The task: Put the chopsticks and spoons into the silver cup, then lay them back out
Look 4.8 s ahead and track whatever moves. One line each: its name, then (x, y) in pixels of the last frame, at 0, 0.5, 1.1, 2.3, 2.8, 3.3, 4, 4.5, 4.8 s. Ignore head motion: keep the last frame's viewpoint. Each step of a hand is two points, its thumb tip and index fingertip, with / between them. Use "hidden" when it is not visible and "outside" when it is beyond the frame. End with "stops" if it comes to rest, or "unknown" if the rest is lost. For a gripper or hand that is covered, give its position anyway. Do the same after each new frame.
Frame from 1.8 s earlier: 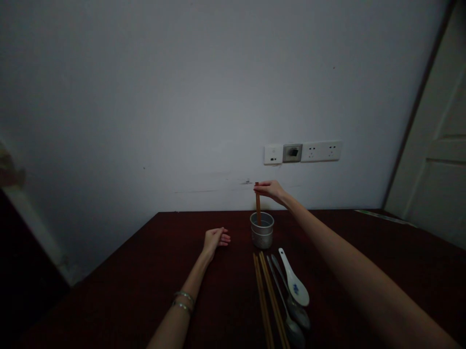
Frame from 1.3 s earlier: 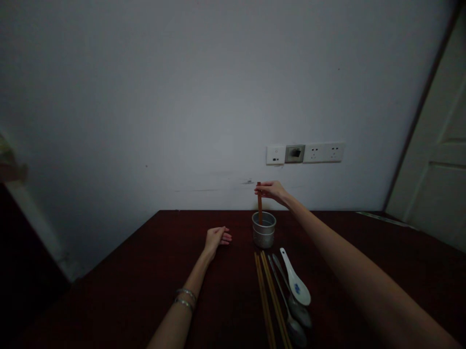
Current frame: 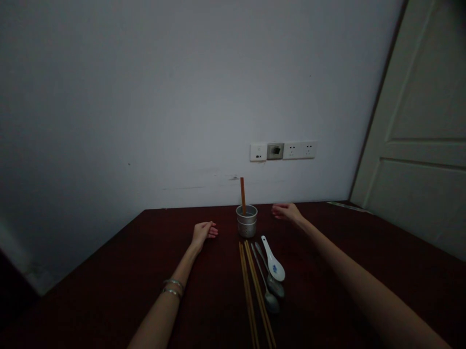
light wooden chopstick pair: (247, 288) (247, 288) (247, 288) (247, 288) (245, 288) (255, 254) (260, 245) stops
left hand: (213, 221)/(215, 226) (213, 223)/(215, 227) (221, 229)/(221, 232) (251, 260)/(245, 259) (249, 259)/(240, 259) (259, 224)/(253, 228) (264, 218)/(256, 220) (266, 221)/(257, 220) (272, 221)/(263, 224)
right hand: (272, 207)/(273, 207) (286, 223)/(285, 223) (287, 224)/(285, 224) (286, 227)/(283, 228) (285, 227)/(282, 228) (291, 202)/(287, 202) (265, 211)/(262, 209) stops

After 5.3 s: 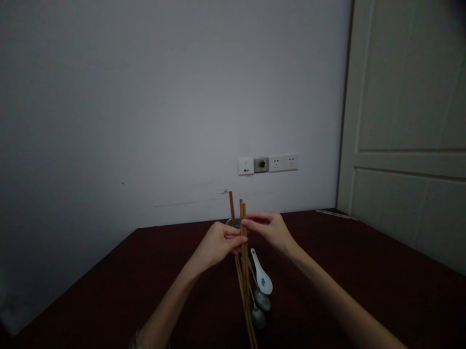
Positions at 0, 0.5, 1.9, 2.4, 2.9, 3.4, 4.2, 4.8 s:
light wooden chopstick pair: (245, 255) (245, 255) (246, 255) (247, 256) (248, 258) (244, 259) (235, 200) (236, 198)
left hand: (248, 239)/(247, 249) (247, 240)/(247, 250) (249, 242)/(248, 251) (251, 244)/(249, 254) (252, 245)/(251, 254) (249, 242)/(247, 251) (217, 217)/(218, 225) (211, 219)/(212, 227)
right hand: (244, 223)/(243, 220) (245, 222)/(243, 219) (245, 222)/(244, 219) (248, 223)/(245, 203) (249, 224)/(245, 206) (243, 223)/(243, 212) (236, 179)/(238, 178) (238, 178)/(240, 177)

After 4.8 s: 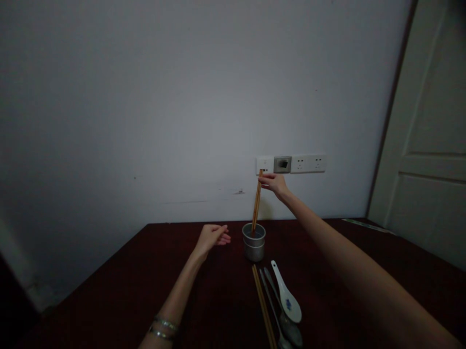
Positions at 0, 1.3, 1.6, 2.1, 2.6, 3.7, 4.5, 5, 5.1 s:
light wooden chopstick pair: (257, 203) (260, 210) (258, 213) (255, 217) stops
left hand: (228, 225)/(228, 233) (261, 242)/(247, 225) stops
right hand: (258, 179)/(261, 178) (259, 190)/(261, 189) (257, 195)/(259, 194) (253, 202)/(254, 201) (252, 206)/(253, 204) (249, 211)/(251, 211) (248, 215)/(248, 216) (250, 211)/(250, 216) (250, 211)/(250, 216)

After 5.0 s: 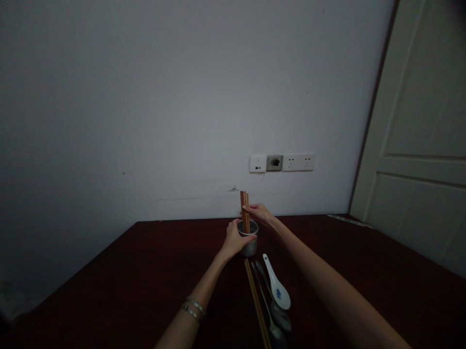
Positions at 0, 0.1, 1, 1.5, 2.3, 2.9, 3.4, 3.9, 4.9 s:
light wooden chopstick pair: (256, 301) (256, 301) (256, 301) (256, 301) (256, 315) (255, 314) (249, 301) (264, 276) (269, 269)
left hand: (253, 237)/(242, 222) (253, 237)/(242, 221) (253, 238)/(233, 212) (255, 239)/(253, 240) (259, 283)/(252, 279) (258, 283)/(254, 279) (251, 263)/(245, 262) (270, 243)/(261, 239) (279, 249)/(276, 255)
right hand: (243, 207)/(243, 212) (243, 207)/(243, 212) (282, 229)/(282, 231) (286, 238)/(283, 242) (285, 239)/(283, 244) (285, 240)/(283, 244) (287, 232)/(284, 237) (273, 224)/(264, 223) (277, 223)/(269, 227)

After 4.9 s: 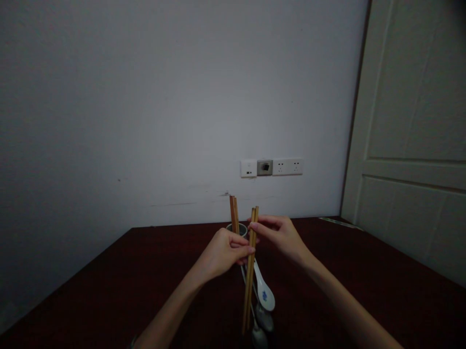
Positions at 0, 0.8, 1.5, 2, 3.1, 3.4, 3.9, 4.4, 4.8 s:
light wooden chopstick pair: (250, 270) (250, 271) (250, 274) (246, 272) (241, 205) (241, 214) stops
left hand: (256, 250)/(256, 256) (255, 252)/(255, 257) (254, 254)/(254, 261) (252, 251)/(251, 257) (201, 231)/(201, 238) (202, 232)/(202, 238) (203, 234)/(203, 240) stops
right hand: (253, 225)/(248, 229) (251, 228)/(246, 233) (250, 230)/(245, 234) (246, 231)/(246, 232) (240, 184)/(242, 184) (239, 198)/(240, 199) (237, 206)/(238, 206) (236, 208)/(238, 209) (235, 212)/(237, 212)

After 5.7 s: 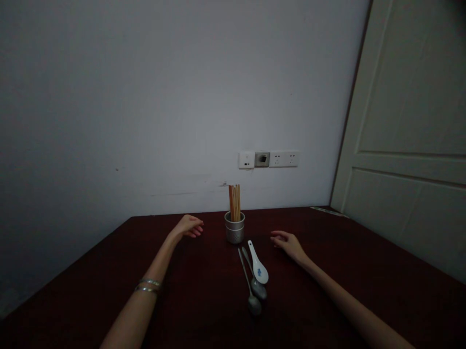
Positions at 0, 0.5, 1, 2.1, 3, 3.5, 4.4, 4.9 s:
slender long-handled metal spoon: (248, 281) (248, 281) (248, 281) (244, 271) (235, 223) (240, 226) (226, 191) (225, 197)
left hand: (205, 222)/(204, 225) (230, 237)/(231, 239) (244, 280)/(248, 279) (243, 280)/(245, 274) (239, 221)/(238, 224) (243, 221)/(241, 223) (228, 181)/(227, 185) (227, 189)/(227, 193)
right hand: (272, 238)/(271, 233) (273, 239)/(270, 237) (273, 240)/(271, 239) (273, 240)/(270, 239) (273, 237)/(271, 237) (247, 244)/(240, 246) (268, 222)/(264, 223) (274, 228)/(271, 231)

